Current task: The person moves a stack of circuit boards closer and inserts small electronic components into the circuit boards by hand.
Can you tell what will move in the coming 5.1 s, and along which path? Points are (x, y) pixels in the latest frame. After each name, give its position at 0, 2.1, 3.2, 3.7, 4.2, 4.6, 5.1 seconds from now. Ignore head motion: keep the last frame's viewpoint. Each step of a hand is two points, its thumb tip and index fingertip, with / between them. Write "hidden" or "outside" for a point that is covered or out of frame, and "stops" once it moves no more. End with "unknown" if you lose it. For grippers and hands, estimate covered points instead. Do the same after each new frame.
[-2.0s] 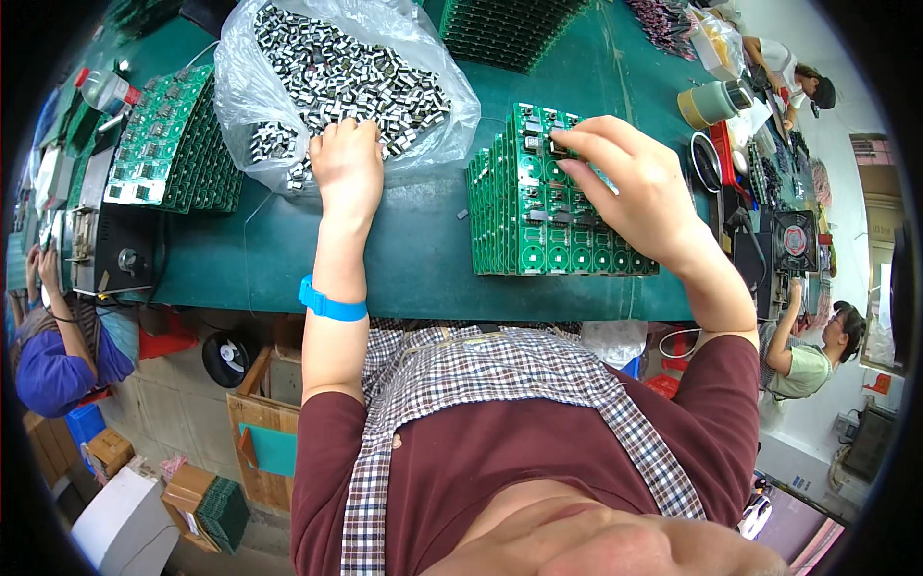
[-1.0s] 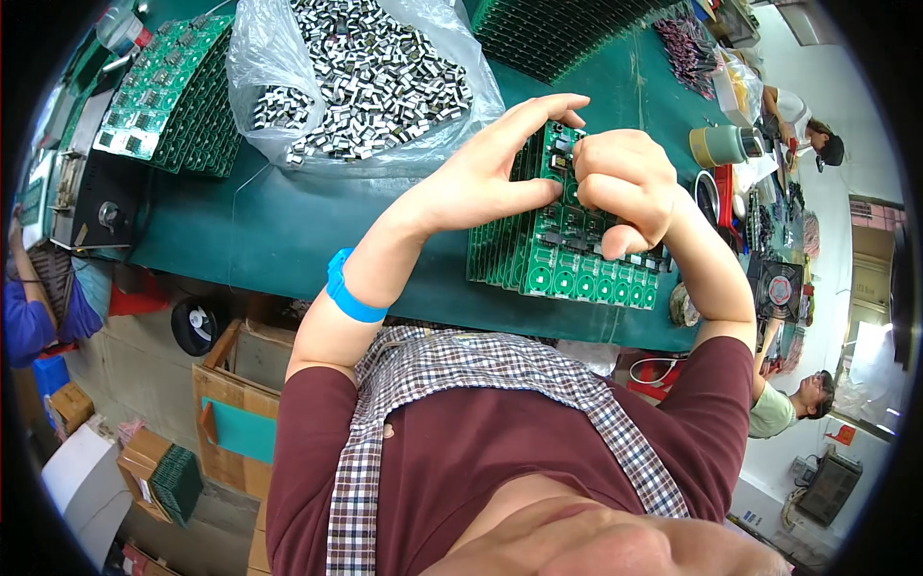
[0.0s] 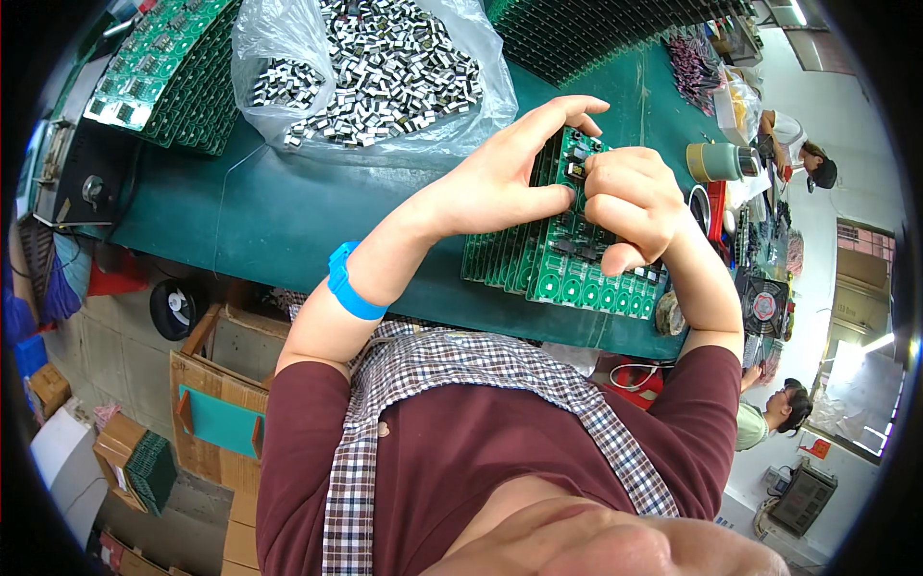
small black and silver component: hidden (342, 46) (272, 80) (299, 149) (254, 36) (387, 90) (468, 114)
right hand: (596, 284)/(606, 213) (345, 293)/(341, 262) (370, 336)/(364, 312) (357, 344)/(352, 316) (365, 323)/(361, 314) (337, 365)/(298, 343) (362, 307)/(368, 295)

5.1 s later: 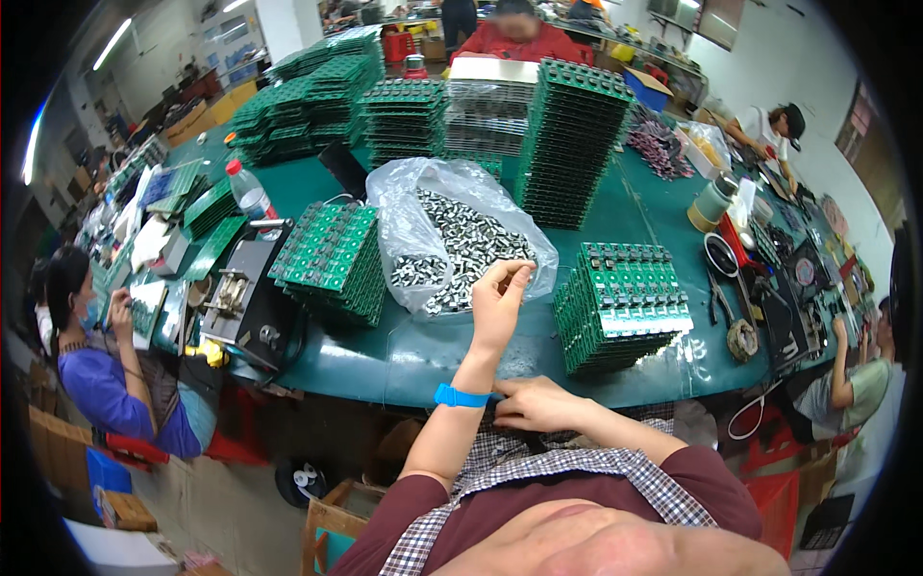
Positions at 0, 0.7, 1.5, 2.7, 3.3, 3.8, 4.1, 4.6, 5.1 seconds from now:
small black and silver component: (531, 265) (524, 357) (660, 362) (649, 350) (644, 275) (623, 262) stops
left hand: (527, 269)/(527, 261) (509, 348)/(515, 340) (649, 366)/(653, 359) (641, 353)/(636, 341) (579, 317)/(579, 302) (470, 293)/(464, 280) (470, 296)/(463, 286) (469, 297)/(465, 289) (469, 297)/(465, 293)
right hand: (499, 423)/(502, 417) (525, 394)/(532, 362) (662, 375)/(663, 356) (656, 356)/(663, 334) (644, 282)/(641, 263) (633, 267)/(628, 256) stops

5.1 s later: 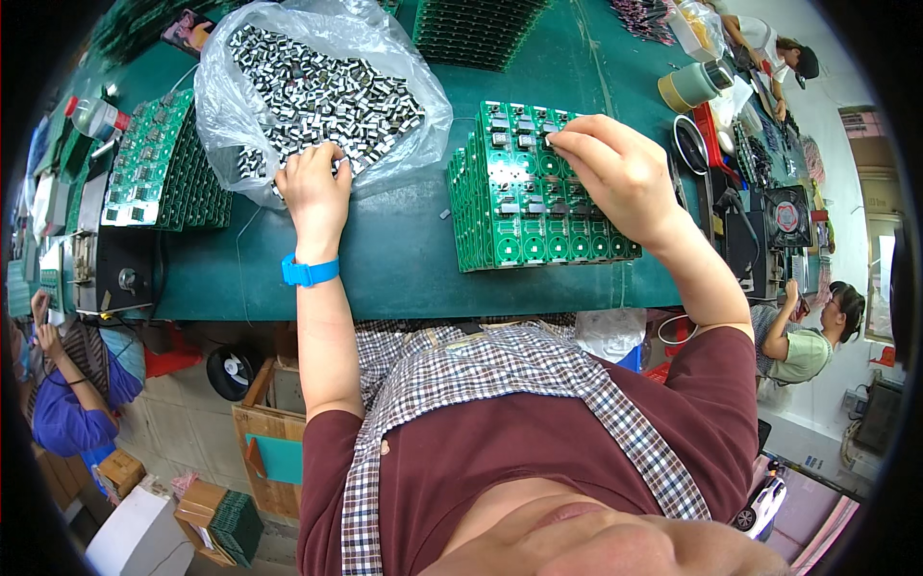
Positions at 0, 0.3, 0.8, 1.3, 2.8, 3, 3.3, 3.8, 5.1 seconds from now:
left hand: (343, 163)/(338, 159) (344, 165)/(339, 161) (337, 155)/(329, 145) (544, 270)/(553, 212) (547, 264)/(549, 220) stops

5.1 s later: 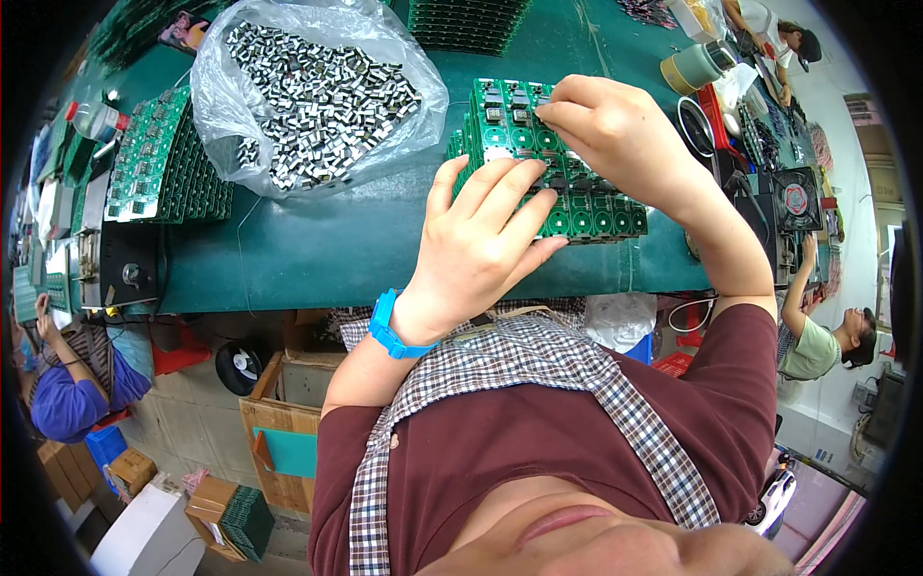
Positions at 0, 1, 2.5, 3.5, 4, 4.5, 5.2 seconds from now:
small black and silver component: hidden hidden (346, 122) (541, 230) (527, 242) (537, 245) (573, 118)
left hand: (548, 241)/(545, 197) (370, 110)/(369, 108) (352, 120)/(349, 117) (536, 216)/(518, 220) (519, 233)/(502, 235) (523, 239)/(526, 223) (329, 154)/(321, 137)
right hand: (566, 126)/(568, 119) (596, 117)/(592, 103) (540, 131)/(545, 112) (555, 253)/(576, 222) (531, 265)/(533, 233) (547, 257)/(560, 237) (590, 126)/(588, 113)

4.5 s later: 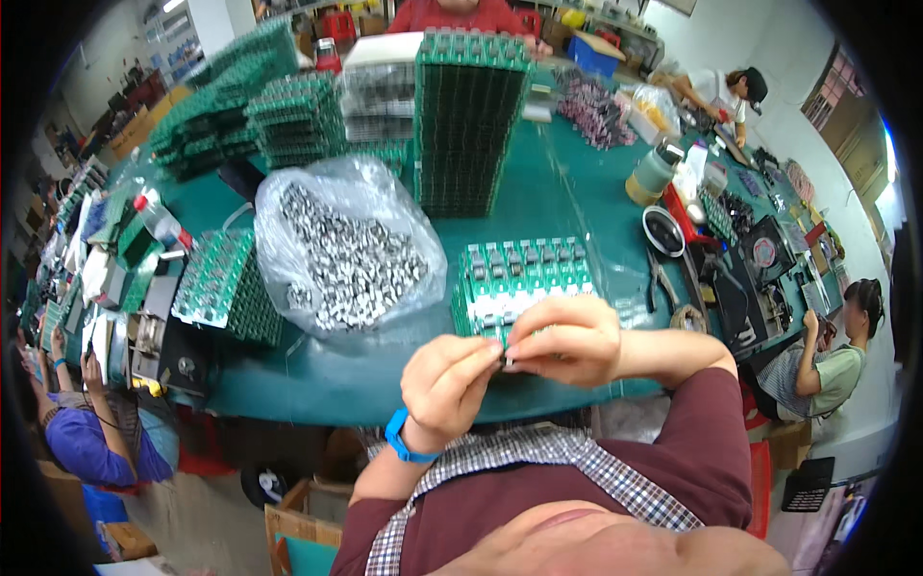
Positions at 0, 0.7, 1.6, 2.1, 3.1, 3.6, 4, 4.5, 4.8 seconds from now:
small black and silver component: (505, 359) (537, 259) (534, 266) (551, 263) hidden hidden hidden (532, 264) (532, 264)
small black and silver component: hidden hidden hidden (349, 299) (503, 310) (513, 317) (511, 312) (507, 321) (508, 322)
left hand: (497, 357)/(493, 344) (359, 301)/(352, 286) (356, 306)/(353, 294) (356, 301)/(352, 293) (491, 314)/(486, 295) (501, 322)/(496, 315) (504, 318)/(492, 314) (500, 329)/(489, 292) (504, 332)/(485, 284)
right hand: (514, 366)/(516, 349) (549, 263)/(545, 253) (545, 269)/(545, 258) (559, 270)/(559, 262) (518, 320)/(513, 298) (521, 326)/(515, 304) (516, 325)/(509, 301) (518, 319)/(510, 309) (531, 324)/(519, 315)

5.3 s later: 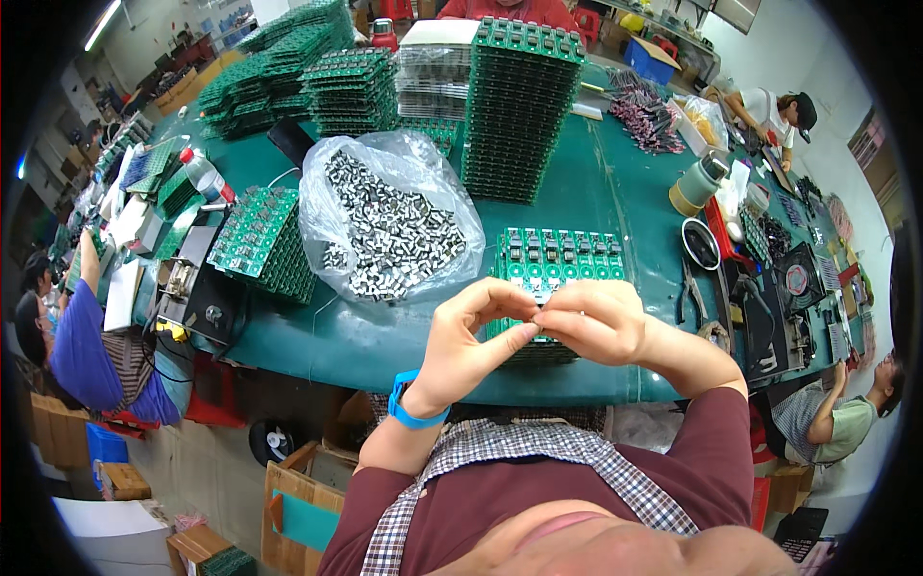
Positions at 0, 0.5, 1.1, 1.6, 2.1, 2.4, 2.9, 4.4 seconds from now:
small black and silver component: (539, 317) (544, 325) (543, 341) (547, 345) (552, 339) (550, 328) (604, 248) hidden
left hand: (531, 328)/(527, 298) (533, 330)/(529, 319) (534, 336)/(526, 333) (535, 340)/(529, 335) (541, 342)/(533, 335) (535, 327)/(534, 310) (448, 262)/(449, 249) (530, 306)/(529, 291)
right hand: (550, 328)/(543, 312) (546, 332)/(548, 313) (541, 349)/(544, 328) (545, 351)/(549, 330) (550, 348)/(549, 327) (552, 336)/(552, 312) (611, 257)/(605, 236) (549, 311)/(544, 285)

